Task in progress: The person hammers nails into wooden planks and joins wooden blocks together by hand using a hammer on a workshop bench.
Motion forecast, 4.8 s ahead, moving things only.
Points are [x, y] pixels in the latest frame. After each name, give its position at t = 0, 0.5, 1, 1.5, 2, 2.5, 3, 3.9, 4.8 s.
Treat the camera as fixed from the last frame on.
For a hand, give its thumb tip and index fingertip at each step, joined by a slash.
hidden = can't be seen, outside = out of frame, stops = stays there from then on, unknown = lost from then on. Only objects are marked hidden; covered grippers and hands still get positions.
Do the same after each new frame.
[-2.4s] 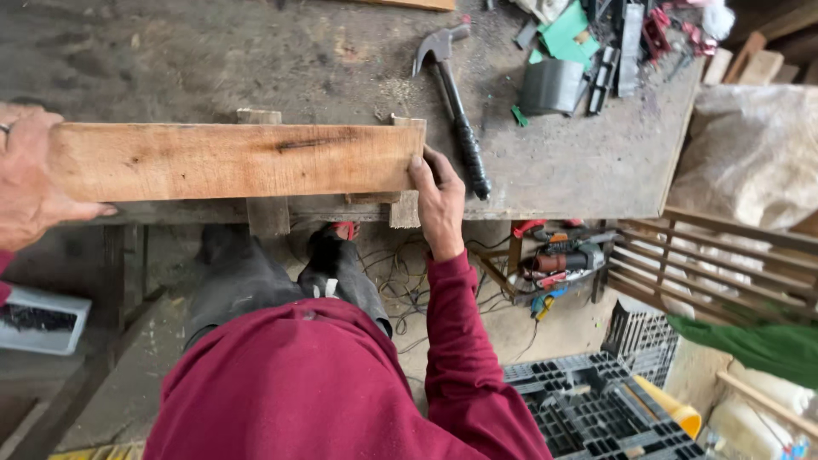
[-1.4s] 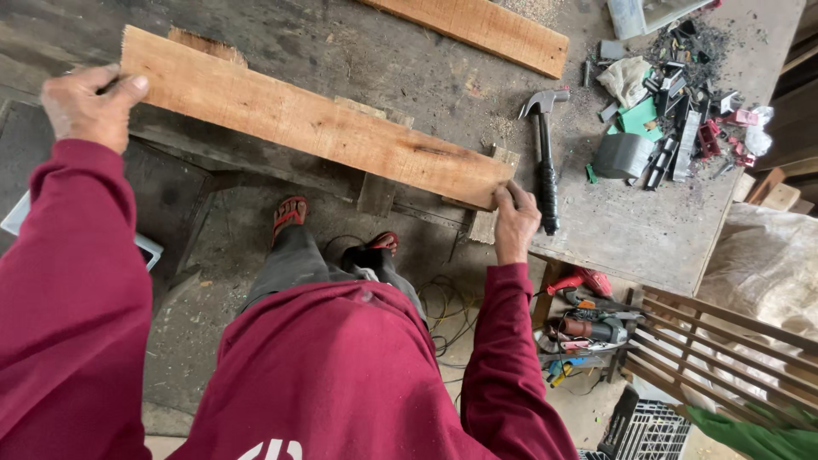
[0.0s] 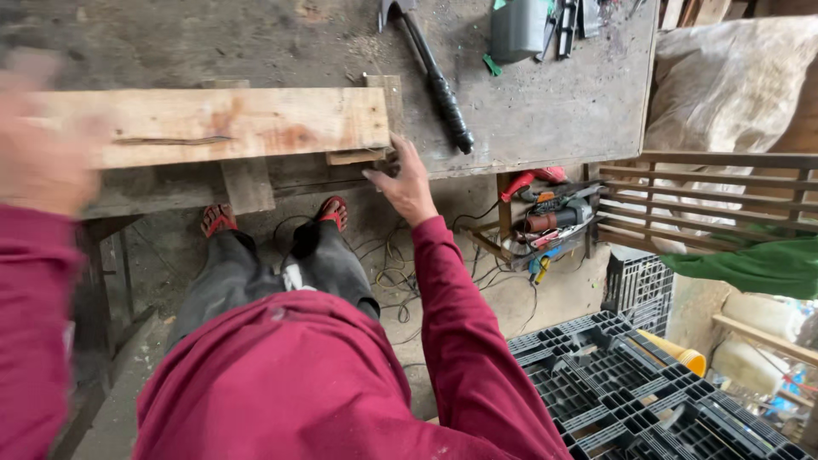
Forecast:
long pale plank with a dark crack: [166, 126] [186, 138] [200, 132] [196, 132] [187, 131] [179, 129] [173, 145] [161, 153] [178, 141]
bunch of dark nails: hidden hidden hidden hidden hidden hidden [278, 103] [330, 161] [336, 136]
left hand: [212, 168]/[142, 85] [336, 169]/[318, 100] [326, 175]/[320, 104] [327, 172]/[324, 109] [327, 177]/[324, 105] [328, 175]/[325, 97] [289, 107]/[292, 92] [322, 129]/[336, 135] [347, 106]/[348, 120]
right hand: [368, 173]/[389, 129] [353, 178]/[365, 107] [353, 169]/[364, 102] [353, 171]/[361, 101] [353, 171]/[363, 100] [376, 168]/[375, 104] [366, 161]/[377, 146] [374, 161]/[381, 147] [375, 158]/[382, 145]

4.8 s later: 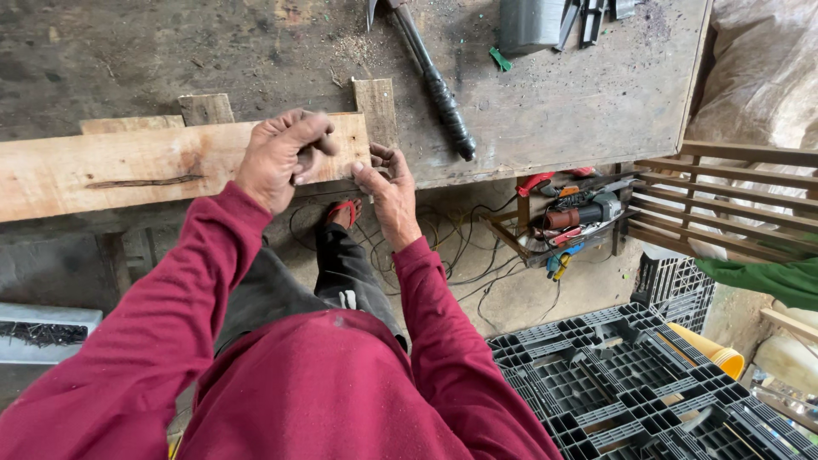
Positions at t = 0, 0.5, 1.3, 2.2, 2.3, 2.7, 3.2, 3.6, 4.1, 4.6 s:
long pale plank with a dark crack: [134, 166] [154, 148] [165, 153] [118, 166] [125, 165] [115, 168] [120, 155] [108, 154] [102, 153] [114, 162]
claw hammer with black grip: [429, 74] [431, 63] [405, 186] [399, 216] [375, 212] [402, 213] [565, 449] [600, 413] [607, 377] [393, 211]
bunch of dark nails: [307, 153] [311, 129] [323, 129] [327, 136] [328, 136] [318, 134] [280, 96] [272, 87] [263, 80] [276, 91]
left hand: [317, 119]/[321, 133] [342, 126]/[336, 117] [345, 121]/[336, 117] [349, 133]/[350, 122] [349, 133]/[352, 123] [327, 115]/[328, 82] [290, 81]/[289, 76] [283, 75]/[281, 71] [271, 73]/[273, 70] [289, 85]/[289, 93]
right hand: [359, 166]/[369, 148] [412, 129]/[435, 103] [399, 220]/[394, 228] [366, 264]/[376, 263] [365, 262]/[374, 262] [375, 265]/[385, 261] [426, 296]/[424, 270] [490, 331]/[478, 287] [450, 300]/[430, 277] [362, 256]/[369, 254]

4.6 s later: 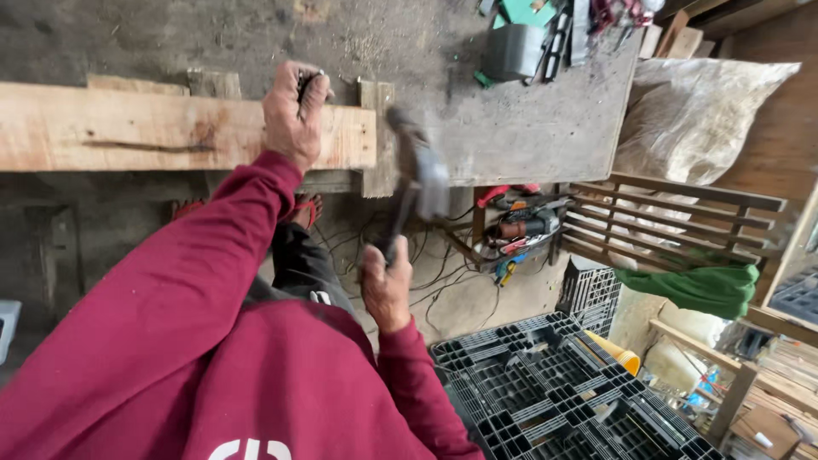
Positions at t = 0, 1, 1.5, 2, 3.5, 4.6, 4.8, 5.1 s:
long pale plank with a dark crack: [134, 130] [141, 142] [118, 131] [116, 130] [29, 143] [43, 141] [41, 146] [44, 139]
claw hammer with black grip: [404, 204] [374, 228] [373, 222] [385, 211] [422, 116] stops
weathered wooden cross block: [215, 87] [215, 87] [215, 87] [215, 87] [173, 145] [154, 147] [152, 144] [156, 140]
short pale greenish board: [151, 87] [151, 87] [151, 87] [151, 87] [112, 93] hidden hidden hidden
bunch of dark nails: [304, 84] [327, 155] [263, 85] [258, 81] hidden hidden hidden hidden
left hand: [318, 80]/[314, 88] [341, 161]/[345, 151] [280, 84]/[274, 75] [266, 78]/[263, 64] [60, 190]/outside [64, 193]/outside [63, 199]/outside [71, 197]/outside
right hand: [366, 245]/[370, 245] [357, 284]/[362, 291] [363, 277]/[366, 283] [368, 260]/[367, 268] [166, 202]/[192, 144] [125, 189]/[118, 108] [130, 181]/[138, 101] [131, 178]/[131, 97]

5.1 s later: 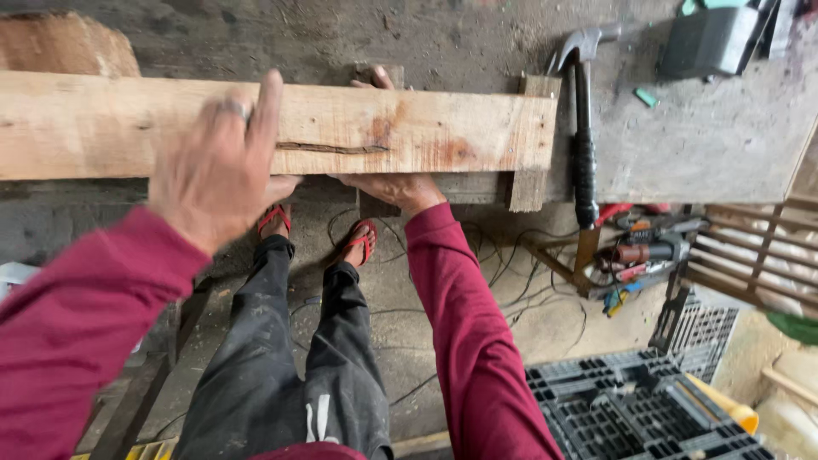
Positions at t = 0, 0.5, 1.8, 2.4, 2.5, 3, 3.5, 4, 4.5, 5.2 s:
long pale plank with a dark crack: [288, 129] [259, 128] [245, 131] [206, 134] [153, 130] [154, 95] [124, 99] [205, 123] [243, 143] [257, 116]
weathered wooden cross block: [378, 138] [283, 136] [329, 136] [199, 196] stops
short pale greenish board: hidden hidden hidden hidden [257, 169] outside outside [195, 197] [277, 204] [290, 192]
left hand: [290, 187]/[260, 99] [25, 168]/outside [185, 157]/[130, 98] outside outside outside outside outside [236, 216]/[192, 80] [273, 190]/[264, 92]
right hand: [324, 172]/[342, 92] [317, 204]/[333, 163] [346, 203]/[387, 160] [316, 173]/[288, 159] [295, 175]/[262, 148] outside outside [260, 220]/[287, 148] [298, 210]/[325, 150] [293, 205]/[322, 146]

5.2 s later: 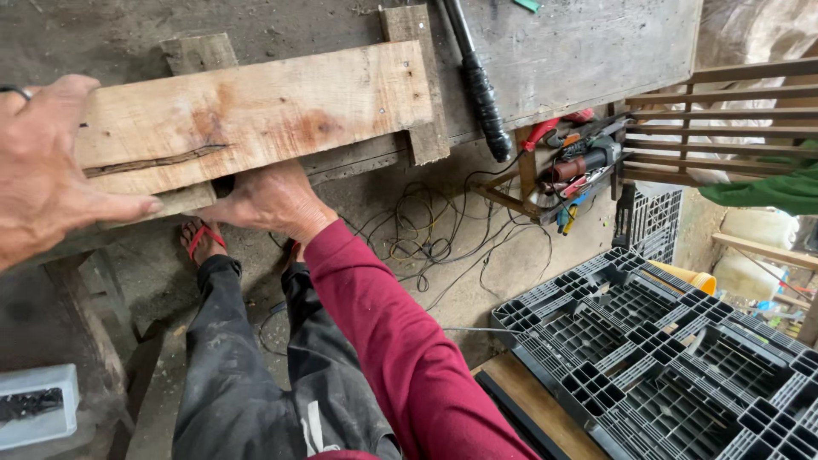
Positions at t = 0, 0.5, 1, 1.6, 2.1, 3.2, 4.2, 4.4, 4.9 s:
long pale plank with a dark crack: [109, 130] [127, 145] [136, 142] [148, 143] [140, 138] [117, 122] [59, 152] [14, 143] [14, 143]
claw hammer with black grip: [469, 57] [469, 57] [469, 57] [469, 57] [469, 57] [416, 44] [301, 220] [300, 207] [300, 203]
weathered wooden cross block: [211, 89] [234, 125] [232, 125] [237, 126] [238, 125] [215, 126] stops
bunch of dark nails: hidden hidden hidden hidden hidden hidden hidden [41, 148] [61, 167]
left hand: [165, 207]/[108, 102] [174, 204]/[95, 99] [167, 203]/[92, 87] [178, 204]/[97, 85] [178, 198]/[106, 86] [178, 194]/[108, 66] [121, 107]/[112, 99] [2, 77]/[31, 78] [22, 123]/[63, 130]
right hand: [198, 216]/[206, 145] [192, 200]/[215, 78] [178, 189]/[166, 95] [190, 194]/[175, 95] [191, 176]/[190, 82] [451, 84]/[473, 55] [254, 301]/[260, 308] [252, 294]/[258, 301] [278, 278]/[288, 285]

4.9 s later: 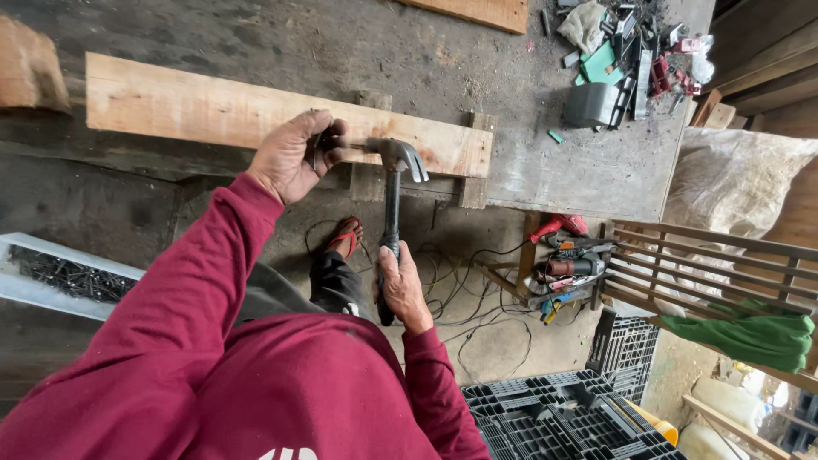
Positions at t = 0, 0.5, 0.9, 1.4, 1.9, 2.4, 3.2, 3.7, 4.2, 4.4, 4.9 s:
long pale plank with a dark crack: [294, 118] [293, 124] [290, 118] [284, 123] [281, 117] [288, 119] [285, 115] [286, 117] [282, 119] [275, 116] [275, 113]
claw hammer with black grip: [392, 215] [399, 216] [398, 213] [390, 193] [416, 188] [430, 190] [546, 197] [630, 286] [618, 284] [384, 182] [393, 173]
bunch of dark nails: [320, 141] [347, 115] [348, 114] [345, 126] [325, 63] [330, 66] [315, 56] [314, 58] [306, 58] [292, 50] [274, 48]
left hand: [320, 115]/[329, 123] [367, 117]/[364, 109] [366, 120]/[363, 110] [361, 127]/[363, 118] [334, 53]/[336, 51] [342, 55]/[342, 64] [324, 54]/[323, 62] [323, 53]/[323, 63] [315, 49]/[316, 57] [303, 45]/[307, 51] [282, 49]/[289, 51]
right hand: [384, 248]/[383, 258] [388, 248]/[387, 258] [387, 250]/[385, 257] [388, 233]/[389, 240] [400, 238]/[397, 242] [412, 236]/[407, 243] [455, 241]/[443, 228] [551, 295]/[540, 248] [526, 264]/[496, 237] [388, 211]/[392, 213] [390, 205]/[394, 209]

